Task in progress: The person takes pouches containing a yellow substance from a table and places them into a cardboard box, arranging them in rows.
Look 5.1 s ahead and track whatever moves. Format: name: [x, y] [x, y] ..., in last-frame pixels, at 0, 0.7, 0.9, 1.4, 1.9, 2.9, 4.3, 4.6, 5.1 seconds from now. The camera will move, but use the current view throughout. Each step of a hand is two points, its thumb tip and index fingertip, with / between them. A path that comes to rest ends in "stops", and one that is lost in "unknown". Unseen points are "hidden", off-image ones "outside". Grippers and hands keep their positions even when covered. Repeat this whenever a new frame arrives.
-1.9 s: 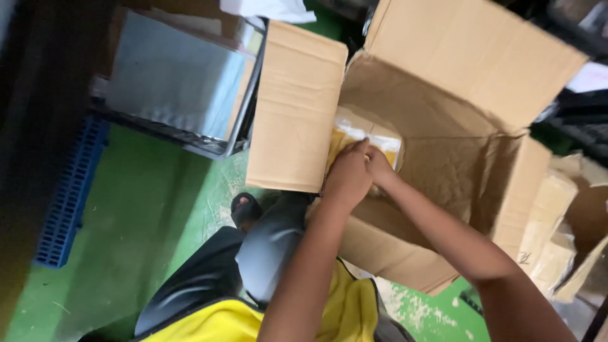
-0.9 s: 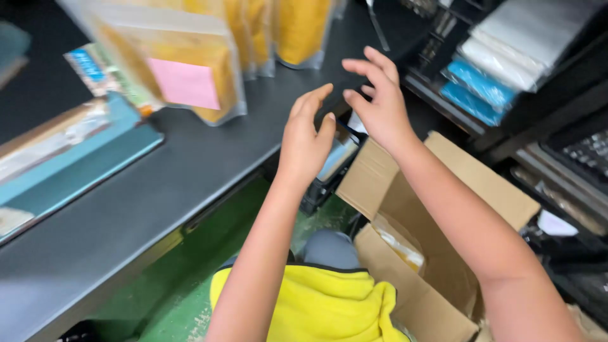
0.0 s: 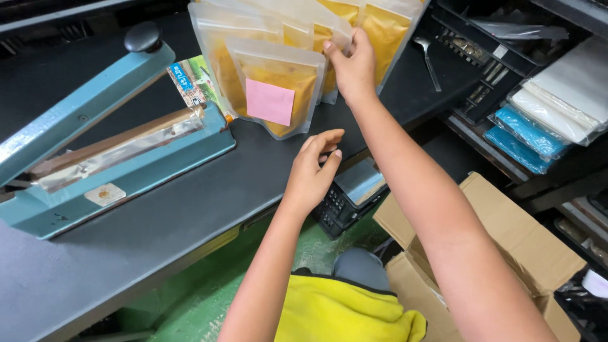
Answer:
pair of clear pouches of yellow powder: [316, 49] [395, 102] [429, 184] [468, 255] [460, 277] [428, 261] [413, 254] stops
left hand: [335, 152]/[343, 131] [351, 149]/[386, 163] [359, 156]/[407, 176] [453, 245]/[447, 233] [471, 262]/[461, 254] [426, 249]/[419, 230] [433, 247]/[424, 228] [436, 248]/[428, 228] [438, 254]/[431, 233]
right hand: [327, 41]/[338, 40] [449, 98]/[459, 95] [472, 193]/[482, 191] [509, 294]/[486, 283] [474, 280]/[458, 277] [417, 268]/[420, 273] [407, 275]/[424, 270] [399, 272]/[413, 260] [401, 286]/[402, 263]

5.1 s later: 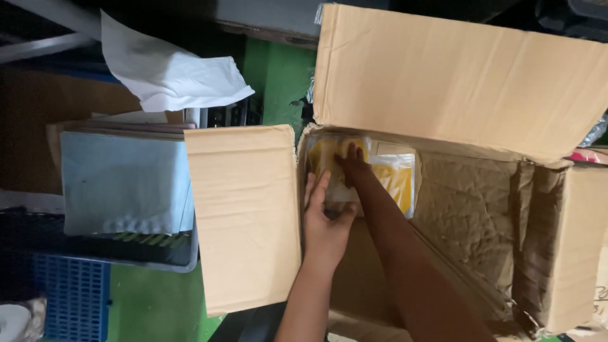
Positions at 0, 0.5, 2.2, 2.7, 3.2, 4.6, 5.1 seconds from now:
pair of clear pouches of yellow powder: [337, 164] [344, 166] hidden hidden hidden [320, 166] [320, 166]
stacked clear pouches of yellow powder: hidden hidden hidden hidden hidden outside [398, 242]
left hand: [352, 206]/[325, 170] [354, 214]/[336, 168] outside outside outside outside/[409, 289] [398, 212]/[376, 195]
right hand: [348, 187]/[334, 156] [334, 196]/[326, 178] unknown

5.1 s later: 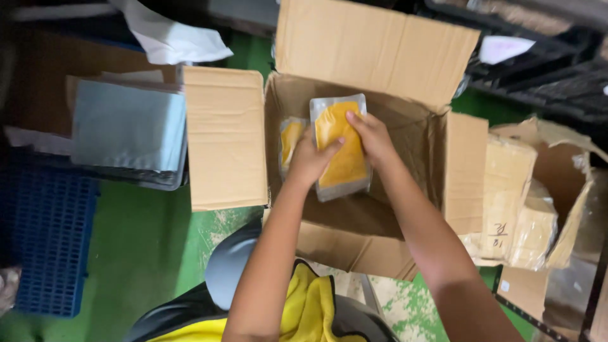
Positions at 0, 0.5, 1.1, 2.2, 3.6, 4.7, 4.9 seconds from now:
stacked clear pouches of yellow powder: [340, 147] [344, 167] [336, 147] [330, 149] stops
left hand: [345, 139]/[331, 134] [319, 149]/[316, 130] [315, 158]/[313, 134] [301, 160]/[295, 129] outside outside [29, 211]/[81, 155]
right hand: [345, 113]/[347, 117] [342, 151]/[353, 154] [322, 153]/[340, 132] [308, 152]/[303, 130] unknown

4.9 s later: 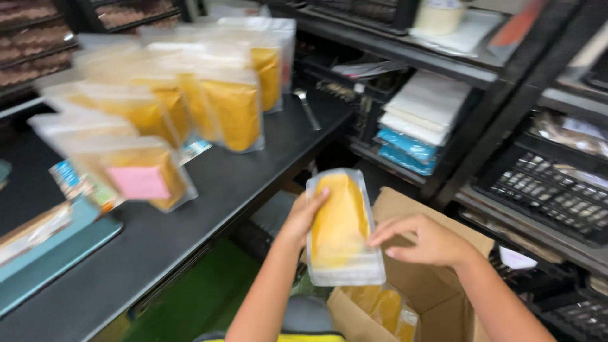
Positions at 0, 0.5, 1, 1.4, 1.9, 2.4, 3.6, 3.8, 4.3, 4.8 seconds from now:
stacked clear pouches of yellow powder: [342, 228] [403, 278] [406, 296] [406, 313] [401, 323] [404, 324] [408, 317] stops
small clear pouch of yellow powder: [85, 144] [85, 144] [85, 144] [85, 144] [85, 144] [85, 144] [85, 144] [85, 144] [85, 144] [117, 145]
yellow pouch with pink note: [141, 175] [141, 175] [141, 175] [141, 175] [141, 175] [141, 175] [141, 175] [141, 175] [141, 175] [157, 173]
left hand: [329, 189]/[329, 190] [417, 261]/[409, 255] [411, 262]/[402, 265] [404, 271]/[386, 266] [401, 280]/[393, 260] [399, 280]/[393, 268] [319, 179]/[314, 156] [266, 168]/[258, 142] [194, 178]/[181, 154] [153, 182]/[140, 163]
right hand: [383, 249]/[372, 244] [413, 253]/[415, 247] [411, 267]/[412, 272] [410, 286]/[417, 296] [412, 302]/[414, 306] [378, 323]/[393, 303] [327, 190]/[327, 172] [277, 173]/[276, 151] [176, 145]/[165, 120] [150, 142]/[148, 129]

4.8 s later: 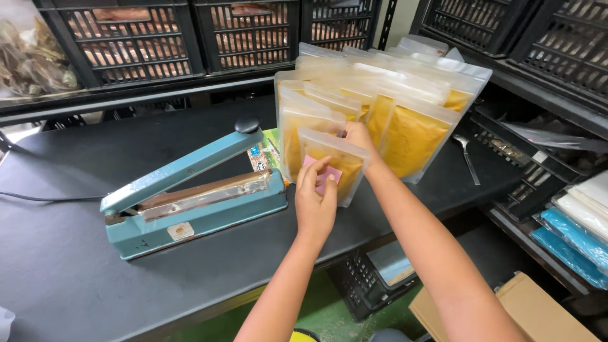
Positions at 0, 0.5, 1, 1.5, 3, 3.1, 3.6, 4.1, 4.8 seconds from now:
small clear pouch of yellow powder: [306, 135] [330, 130] [402, 152] [501, 204] outside outside outside outside outside
left hand: [330, 177]/[329, 158] [352, 177]/[353, 161] [404, 208]/[399, 192] [483, 230]/[437, 183] outside outside outside outside outside
right hand: [319, 139]/[322, 128] [339, 132]/[342, 131] [411, 127]/[413, 123] [514, 174]/[514, 171] outside outside outside outside outside

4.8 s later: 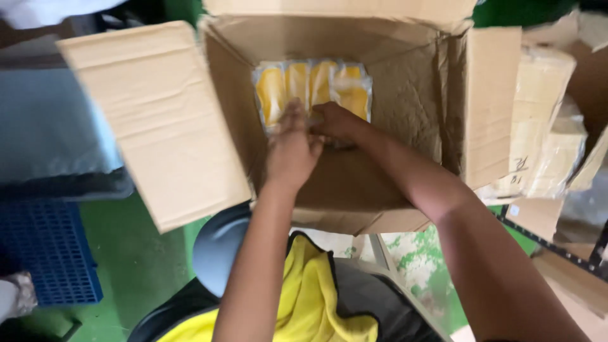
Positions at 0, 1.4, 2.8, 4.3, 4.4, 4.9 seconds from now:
clear pouch of yellow powder: hidden hidden hidden hidden [159, 209] [348, 101]
clear pouch of yellow powder: hidden hidden hidden hidden outside [274, 115]

